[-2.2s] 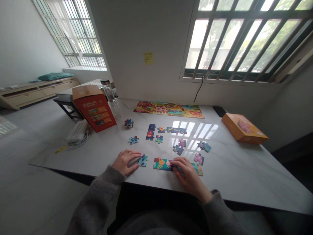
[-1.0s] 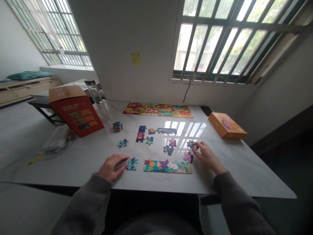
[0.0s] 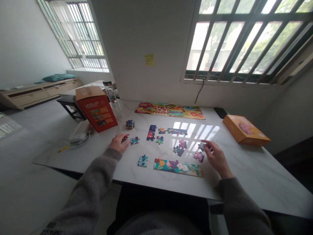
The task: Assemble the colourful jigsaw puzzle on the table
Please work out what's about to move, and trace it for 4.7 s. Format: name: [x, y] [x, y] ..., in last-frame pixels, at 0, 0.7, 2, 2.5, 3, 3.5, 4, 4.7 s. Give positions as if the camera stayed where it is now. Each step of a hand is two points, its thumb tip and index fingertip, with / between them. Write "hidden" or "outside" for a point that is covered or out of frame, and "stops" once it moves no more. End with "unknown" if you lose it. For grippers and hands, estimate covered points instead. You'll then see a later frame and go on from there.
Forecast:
dark blue-teal puzzle piece: [202, 146] [212, 145] [164, 155] [166, 149] stops
left hand: [128, 140]/[128, 134] [132, 144]/[131, 139] [134, 147]/[136, 142] [134, 147]/[135, 142] [135, 148]/[136, 144] [135, 146]/[136, 142] [135, 147]/[136, 142] [137, 146]/[138, 138]
right hand: [205, 146]/[201, 142] [215, 144]/[218, 147] [169, 155]/[164, 151] [170, 146]/[169, 145] [193, 141]/[189, 140] [206, 142]/[201, 140] [202, 147]/[205, 146] [199, 147]/[201, 144]

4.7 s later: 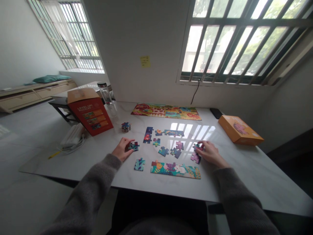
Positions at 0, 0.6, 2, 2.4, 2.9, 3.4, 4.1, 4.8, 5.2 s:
teal leaf puzzle piece with maroon patch: [134, 146] [145, 146] [158, 153] [155, 154] [157, 152] [158, 151] [154, 154] [152, 154] [148, 153]
left hand: [134, 149]/[135, 141] [146, 142]/[143, 143] [155, 150]/[155, 147] [155, 149]/[154, 146] [156, 152]/[153, 150] [157, 152]/[155, 146] [155, 148]/[156, 147] [139, 157]/[139, 156] [139, 156]/[139, 156]
right hand: [196, 149]/[198, 145] [195, 144]/[194, 141] [162, 151]/[160, 149] [159, 155]/[161, 157] [162, 150]/[162, 149] [159, 152]/[163, 151] [157, 160]/[154, 154] [156, 161]/[155, 154] [150, 158]/[151, 153]

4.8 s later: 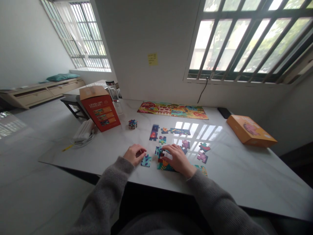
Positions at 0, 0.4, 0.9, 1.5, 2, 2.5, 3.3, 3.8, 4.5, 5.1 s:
pink and purple puzzle piece: [186, 144] [186, 144] [186, 144] [186, 144] [186, 144] [186, 144] [188, 142] [191, 139] [188, 138] [189, 137]
left hand: [145, 153]/[146, 153] [145, 153]/[146, 153] [149, 159]/[153, 151] [145, 151]/[148, 148] [147, 154]/[148, 150] [147, 154]/[149, 150] [165, 147]/[168, 144] [182, 136]/[186, 133] stops
right hand: [162, 158]/[161, 151] [157, 155]/[157, 150] [171, 149]/[168, 145] [181, 152]/[177, 148] [197, 147]/[193, 147] [192, 146]/[190, 145] [192, 145]/[189, 139] [194, 142]/[190, 137] [191, 141]/[191, 136] [191, 141]/[190, 136]

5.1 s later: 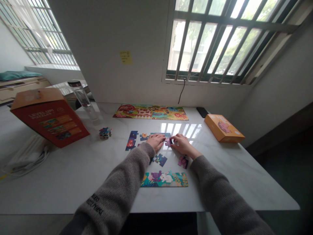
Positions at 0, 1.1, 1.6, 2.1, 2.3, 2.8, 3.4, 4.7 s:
teal leaf puzzle piece with maroon patch: [133, 163] [133, 163] [133, 163] [133, 163] [133, 163] [133, 163] [133, 163] [144, 160]
red and green puzzle piece: hidden hidden [185, 150] [184, 148] [182, 148] [160, 143] [131, 148] [126, 156]
left hand: [163, 143]/[166, 139] [163, 143]/[166, 139] [164, 144]/[166, 139] [163, 144]/[165, 139] [162, 136]/[165, 132] [153, 144]/[154, 139] [131, 145]/[129, 143] [126, 152]/[126, 151]
right hand: [171, 145]/[170, 140] [171, 144]/[169, 140] [189, 147]/[189, 146] [183, 152]/[184, 148] [182, 152]/[181, 144] [163, 143]/[165, 140] [154, 149]/[153, 146] [145, 164]/[143, 158]

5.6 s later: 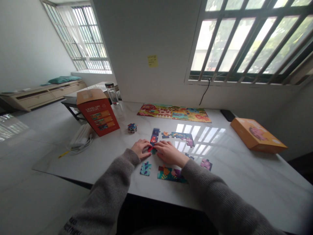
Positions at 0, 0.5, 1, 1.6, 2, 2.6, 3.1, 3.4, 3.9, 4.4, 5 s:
light teal leaf corner piece: [146, 169] [146, 169] [146, 169] [146, 169] [146, 169] [151, 159] stops
left hand: [150, 154]/[152, 147] [151, 153]/[154, 147] [150, 152]/[152, 142] [143, 155]/[143, 153] [141, 173]/[144, 163] [147, 162]/[148, 154] [147, 162]/[151, 154] [148, 162]/[151, 154] [151, 162]/[156, 151] [155, 142]/[156, 133] [157, 143]/[158, 135]
right hand: [157, 153]/[152, 148] [158, 153]/[152, 147] [157, 153]/[153, 147] [167, 154]/[165, 152] [167, 154]/[164, 152] [157, 162]/[151, 159] [157, 165]/[151, 160] [157, 165]/[150, 160] [166, 164]/[164, 162] [175, 155]/[172, 154] [182, 151]/[178, 149]

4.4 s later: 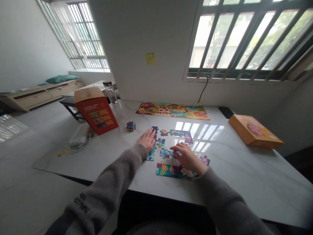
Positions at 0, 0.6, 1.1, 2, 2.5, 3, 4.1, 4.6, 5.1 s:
green and navy puzzle piece: [160, 142] [160, 142] [160, 142] [160, 142] [160, 142] [163, 142] [193, 142] [196, 150] [203, 150]
left hand: [154, 140]/[155, 131] [156, 141]/[157, 133] [155, 141]/[157, 138] [152, 141]/[155, 136] [153, 142]/[155, 136] [153, 142]/[155, 136] [153, 142]/[155, 136] [156, 141]/[159, 138] [153, 140]/[155, 138]
right hand: [173, 152]/[170, 151] [180, 148]/[176, 146] [171, 156]/[168, 151] [176, 156]/[171, 153] [172, 148]/[169, 144] [164, 145]/[164, 141] [196, 147]/[190, 139] [198, 152]/[193, 145] [205, 152]/[202, 145]

